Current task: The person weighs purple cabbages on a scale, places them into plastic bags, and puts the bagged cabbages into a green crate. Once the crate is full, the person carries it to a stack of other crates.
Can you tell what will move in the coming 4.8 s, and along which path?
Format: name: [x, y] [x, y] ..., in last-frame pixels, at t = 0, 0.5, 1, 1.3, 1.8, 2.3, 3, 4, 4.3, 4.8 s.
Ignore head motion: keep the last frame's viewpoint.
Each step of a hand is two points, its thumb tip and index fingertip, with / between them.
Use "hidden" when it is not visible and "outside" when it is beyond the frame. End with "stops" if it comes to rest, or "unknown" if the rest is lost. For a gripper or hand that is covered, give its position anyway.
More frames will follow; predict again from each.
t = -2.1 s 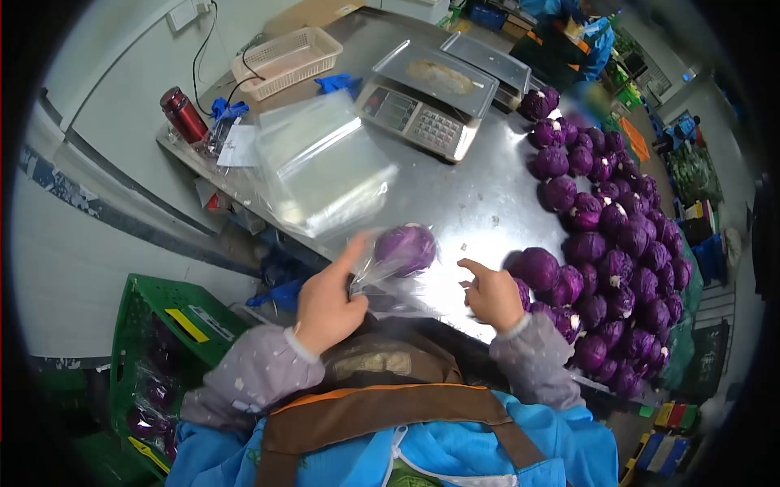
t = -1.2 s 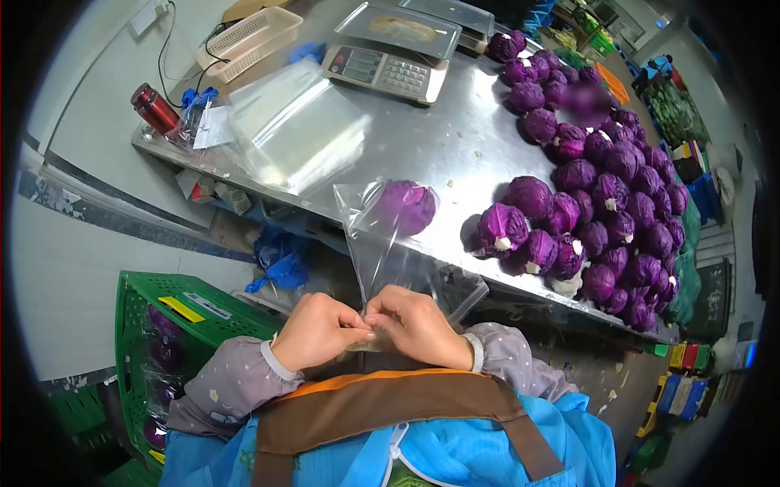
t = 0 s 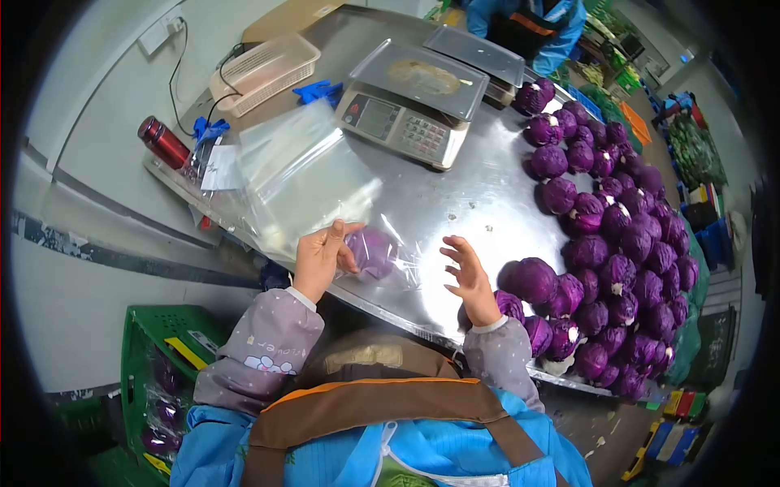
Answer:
purple cabbage: [372, 252] [363, 250] [350, 252] [357, 261] [362, 272] [382, 284] [168, 375] hidden hidden hidden
clear plastic bag: [375, 256] [370, 252] [346, 258] [348, 263] [359, 271] [383, 289] [161, 364] hidden hidden hidden
purple cabbage: [503, 309] [503, 309] [503, 309] [503, 309] [503, 309] [503, 309] [503, 309] [503, 309] [471, 307] [471, 128]
left hand: [340, 220]/[362, 234] [302, 251]/[327, 259] [285, 246]/[308, 253] [268, 229]/[294, 240] [314, 252]/[325, 238] [356, 264]/[359, 245] [179, 403]/[160, 365] unknown
right hand: [446, 272]/[452, 241] [458, 241]/[465, 232] [409, 244]/[394, 256] [429, 225]/[407, 245] [410, 263]/[407, 262] [415, 279]/[414, 282] [217, 375]/[212, 355] unknown

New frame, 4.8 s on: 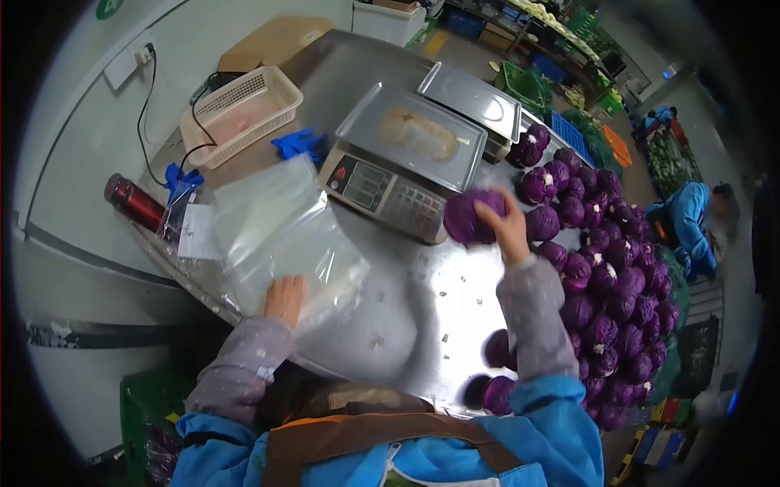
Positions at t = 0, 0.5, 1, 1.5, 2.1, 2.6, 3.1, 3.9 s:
purple cabbage: [474, 217] [460, 146] [459, 139] [397, 349] [379, 356] [379, 356] [379, 356] [395, 371]
clear plastic bag: [305, 268] [300, 265] [301, 267] [373, 332] [374, 420] [375, 445] [368, 407] [394, 382]
left hand: [298, 295]/[297, 284] [294, 303]/[298, 298] [274, 295]/[277, 282] [364, 367]/[386, 319] [333, 444]/[335, 416] outside/[351, 486] [362, 433]/[376, 426] [380, 386]/[374, 354]
right hand: [476, 210]/[486, 194] [478, 137]/[495, 133] [465, 131]/[469, 127] [433, 331]/[406, 318] [443, 425]/[442, 400] outside/[355, 477] [495, 477]/[492, 465] [411, 354]/[400, 338]

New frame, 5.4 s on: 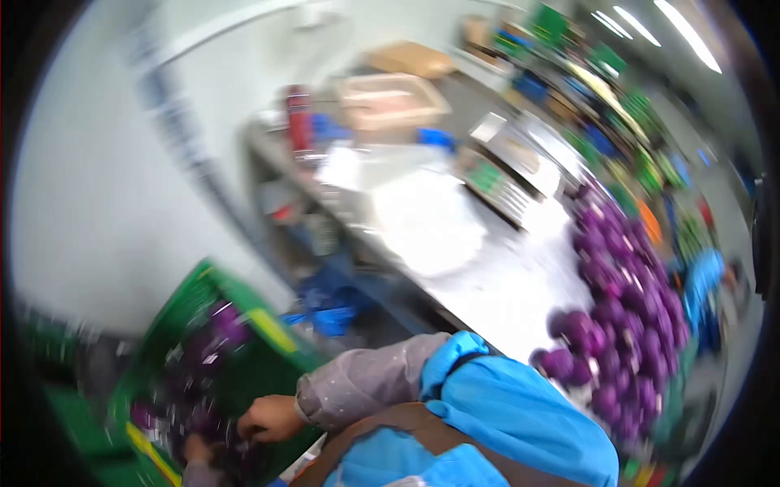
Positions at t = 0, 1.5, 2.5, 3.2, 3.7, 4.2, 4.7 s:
purple cabbage: [573, 328] [543, 179] [489, 308] [480, 303] [480, 303] [480, 303] [482, 318]
clear plastic bag: hidden [439, 212] [504, 234] [501, 319] [509, 340] [504, 321] [494, 312]
left hand: [221, 439]/[206, 428] [425, 244]/[426, 245] [503, 263]/[517, 238] [482, 353]/[474, 359] [476, 398]/[473, 396] [495, 347]/[498, 345] [479, 297]/[473, 305]
right hand: [263, 436]/[251, 433] [552, 161]/[555, 165] [537, 266]/[512, 259] [551, 343]/[547, 322] [482, 389]/[487, 385] [547, 416]/[549, 398] [520, 304]/[515, 314]

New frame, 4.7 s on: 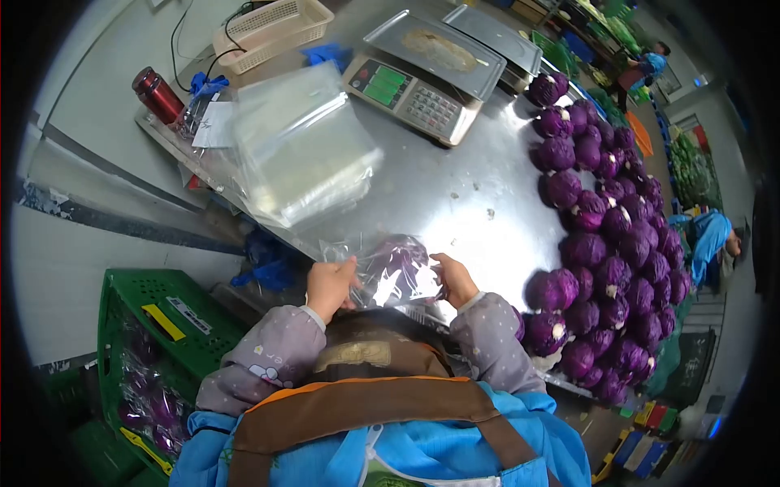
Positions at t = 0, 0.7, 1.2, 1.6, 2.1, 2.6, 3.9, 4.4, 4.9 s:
purple cabbage: [400, 267] [349, 284] [145, 350] [178, 356] hidden hidden hidden hidden hidden
clear plastic bag: [388, 272] [305, 310] [130, 386] [160, 370] hidden hidden hidden hidden hidden
left hand: [352, 257]/[351, 267] [279, 376]/[269, 298] [135, 403]/[129, 398] [169, 385]/[148, 385] [157, 380]/[148, 381] [176, 375]/[155, 371] unknown
right hand: [435, 254]/[429, 268] [308, 252]/[299, 260] [132, 379]/[137, 391] [168, 352]/[170, 351] [161, 399]/[155, 398] [172, 353]/[169, 352] unknown

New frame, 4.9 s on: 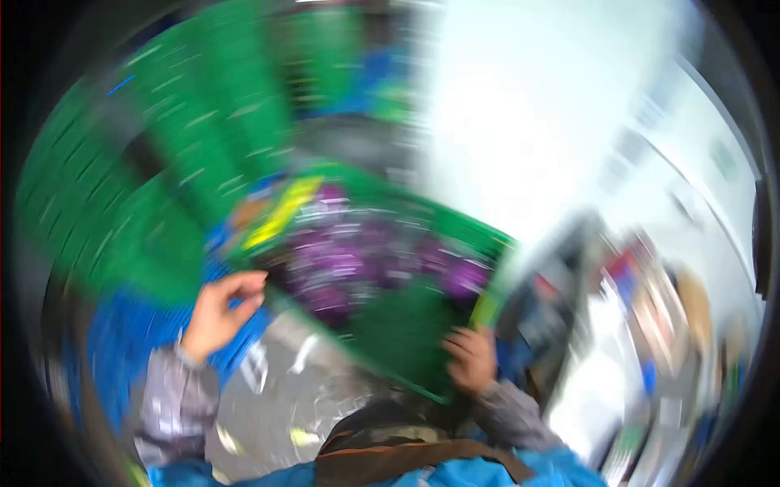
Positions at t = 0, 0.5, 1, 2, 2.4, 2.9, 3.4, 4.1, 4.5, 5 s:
purple cabbage: hidden outside outside outside outside outside [644, 479] [645, 477] outside outside
clear plastic bag: hidden hidden [593, 417] [603, 440] [594, 421] [588, 419] [600, 428] [597, 441] [594, 486] outside
left hand: [255, 308]/[259, 288] [596, 420]/[595, 417] [578, 423]/[582, 413] [585, 437]/[590, 443] [561, 437]/[569, 444] [553, 440]/[565, 445] [568, 445]/[577, 449] [576, 446]/[587, 448] outside outside
right hand: [458, 358]/[454, 339] outside outside outside outside outside/[615, 485] unknown

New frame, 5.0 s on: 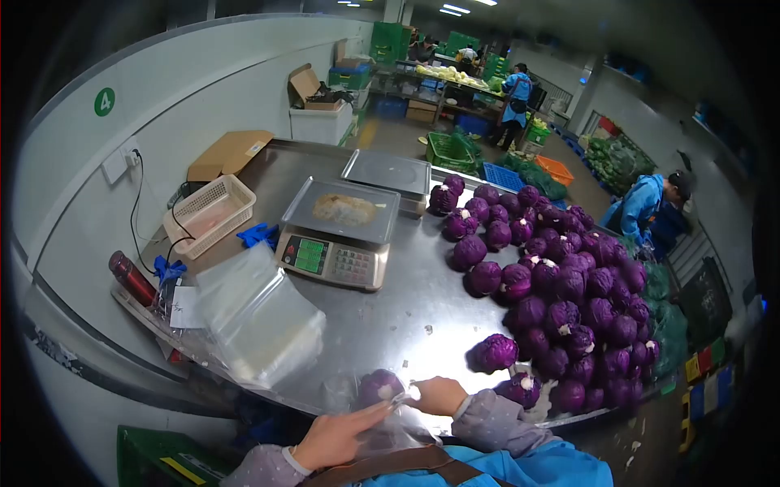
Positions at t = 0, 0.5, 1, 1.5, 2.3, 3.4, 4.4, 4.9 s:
purple cabbage: [380, 391] [382, 405] [382, 405] [376, 390] [324, 387] outside hidden hidden
clear plastic bag: [380, 408] [380, 442] [389, 433] [377, 384] [313, 390] outside hidden hidden
left hand: [355, 438]/[387, 403] [373, 486]/outside [373, 446]/[381, 438] [354, 346]/[366, 356] [303, 412]/[278, 374] outside outside/[147, 480] [270, 349]/[262, 340]
right hand: [406, 404]/[408, 372] [384, 485]/[386, 470] [513, 471]/[501, 465] [421, 349]/[407, 363] [327, 373]/[314, 376] outside outside [522, 343]/[529, 336]

